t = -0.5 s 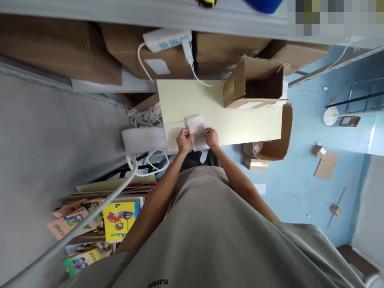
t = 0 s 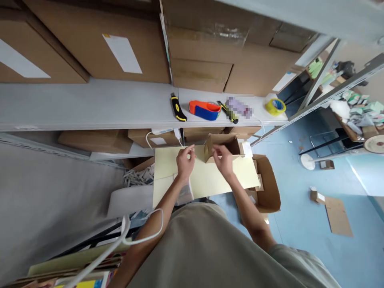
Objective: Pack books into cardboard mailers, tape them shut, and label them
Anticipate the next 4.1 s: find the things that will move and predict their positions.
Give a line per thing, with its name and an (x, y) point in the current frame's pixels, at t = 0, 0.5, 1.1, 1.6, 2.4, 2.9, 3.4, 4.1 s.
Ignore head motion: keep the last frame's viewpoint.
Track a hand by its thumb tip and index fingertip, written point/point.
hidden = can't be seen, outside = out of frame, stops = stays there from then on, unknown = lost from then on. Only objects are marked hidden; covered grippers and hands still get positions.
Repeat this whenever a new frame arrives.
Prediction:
slim black and yellow utility knife: (229, 113) (226, 111) (199, 185) (178, 184) (177, 186) (181, 202) (190, 203) (226, 109)
left hand: (192, 150)/(195, 146) (198, 152)/(200, 149) (179, 190)/(178, 186) (172, 179)/(174, 179) stops
right hand: (214, 150)/(211, 148) (229, 110)/(229, 113) (199, 195)/(200, 186) (179, 189)/(180, 179) (179, 191)/(178, 180) (186, 209)/(183, 199) (193, 211)/(192, 198) (226, 112)/(229, 110)

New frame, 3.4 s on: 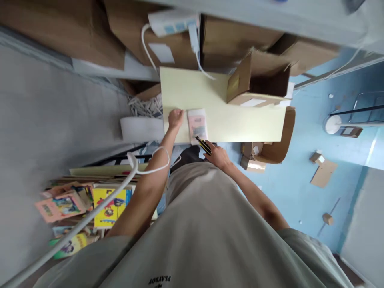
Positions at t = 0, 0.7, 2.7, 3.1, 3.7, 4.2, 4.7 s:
pink book in white foam wrap: (197, 126) (197, 126) (176, 94) stops
slim black and yellow utility knife: (204, 146) outside outside stops
cardboard mailer box with white label: (258, 80) (258, 80) (258, 80) (258, 80) (263, 84) (237, 108) (245, 110)
right hand: (206, 153)/(205, 141) outside (178, 105)/(182, 98) (248, 95)/(245, 94) (284, 95)/(276, 99) (260, 118)/(255, 124) (264, 111)/(262, 104)

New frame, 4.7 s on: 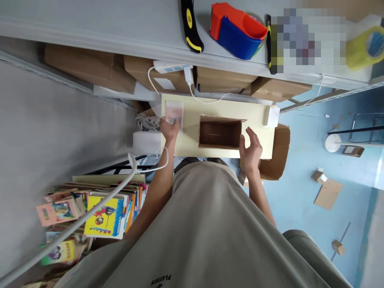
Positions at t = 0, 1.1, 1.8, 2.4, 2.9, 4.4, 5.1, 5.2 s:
pink book in white foam wrap: (174, 116) (197, 109) (219, 110) (224, 137) (221, 135) hidden hidden hidden
left hand: (176, 121)/(167, 117) (192, 122)/(189, 121) (215, 123)/(210, 119) (218, 134)/(222, 131) (214, 149)/(204, 129) (203, 129)/(196, 124) (203, 127)/(197, 130) (202, 128)/(197, 131)
right hand: (242, 136)/(243, 128) (203, 125)/(209, 110) (234, 132)/(228, 130) (240, 137)/(238, 130) (233, 146)/(238, 132) (236, 131)/(240, 128) (236, 130)/(232, 132) (235, 130)/(232, 132)

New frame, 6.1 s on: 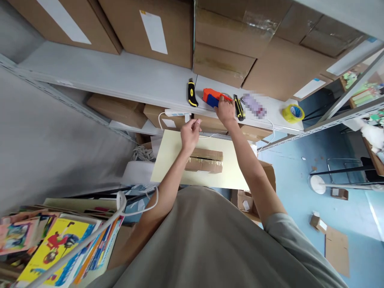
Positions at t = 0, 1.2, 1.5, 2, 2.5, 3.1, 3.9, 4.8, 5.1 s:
orange and blue tape dispenser: (217, 99) (216, 157) (215, 159) (214, 160) (211, 166) (214, 155) (209, 159) (245, 162) (237, 166)
left hand: (202, 116)/(202, 122) (199, 143)/(201, 144) (204, 145)/(203, 149) (206, 154)/(204, 151) (201, 158)/(200, 161) (181, 148)/(181, 153) (187, 158)/(185, 160) (194, 154)/(195, 149) (195, 154)/(195, 149)
right hand: (213, 103)/(219, 97) (214, 162)/(218, 161) (214, 166)/(219, 163) (213, 167)/(218, 162) (210, 173)/(216, 168) (212, 162)/(220, 161) (206, 163)/(211, 162) (240, 168)/(248, 169) (231, 171)/(239, 171)

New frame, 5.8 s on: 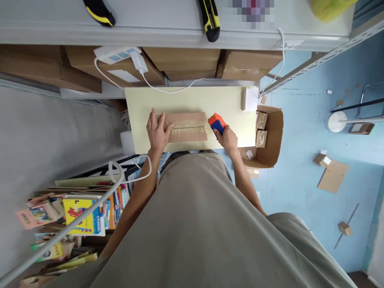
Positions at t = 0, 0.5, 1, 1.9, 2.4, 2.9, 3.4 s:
cardboard mailer box with white label: (185, 127) (181, 125) (181, 125) (180, 114) (181, 121) stops
orange and blue tape dispenser: (218, 125) (216, 126) (207, 118) (214, 121) (216, 145) (221, 169) (234, 170)
left hand: (174, 124)/(166, 113) (195, 130)/(196, 122) (189, 126)/(190, 129) (169, 130)/(162, 128) (197, 148)/(193, 135) (207, 172)/(207, 171) (203, 170)/(202, 171)
right hand: (215, 130)/(222, 131) (213, 131)/(220, 132) (205, 124)/(213, 124) (211, 124)/(211, 126) (214, 152)/(219, 142) (220, 177)/(223, 164) (235, 176)/(236, 167)

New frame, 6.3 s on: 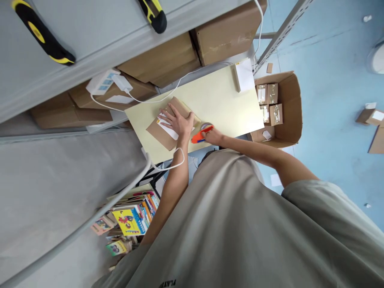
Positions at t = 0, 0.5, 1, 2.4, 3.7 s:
cardboard mailer box with white label: (173, 124) (175, 125) (173, 129) (177, 124) (209, 126)
orange and blue tape dispenser: (202, 134) (216, 114) (213, 106) hidden (117, 11)
left hand: (191, 114)/(169, 105) (196, 122)/(177, 107) (197, 119)/(183, 105) (196, 133)/(189, 125) (200, 128)/(198, 132)
right hand: (208, 136)/(205, 134) (215, 121)/(219, 115) (213, 113)/(219, 107) (207, 137)/(202, 133) (224, 116)/(229, 114)

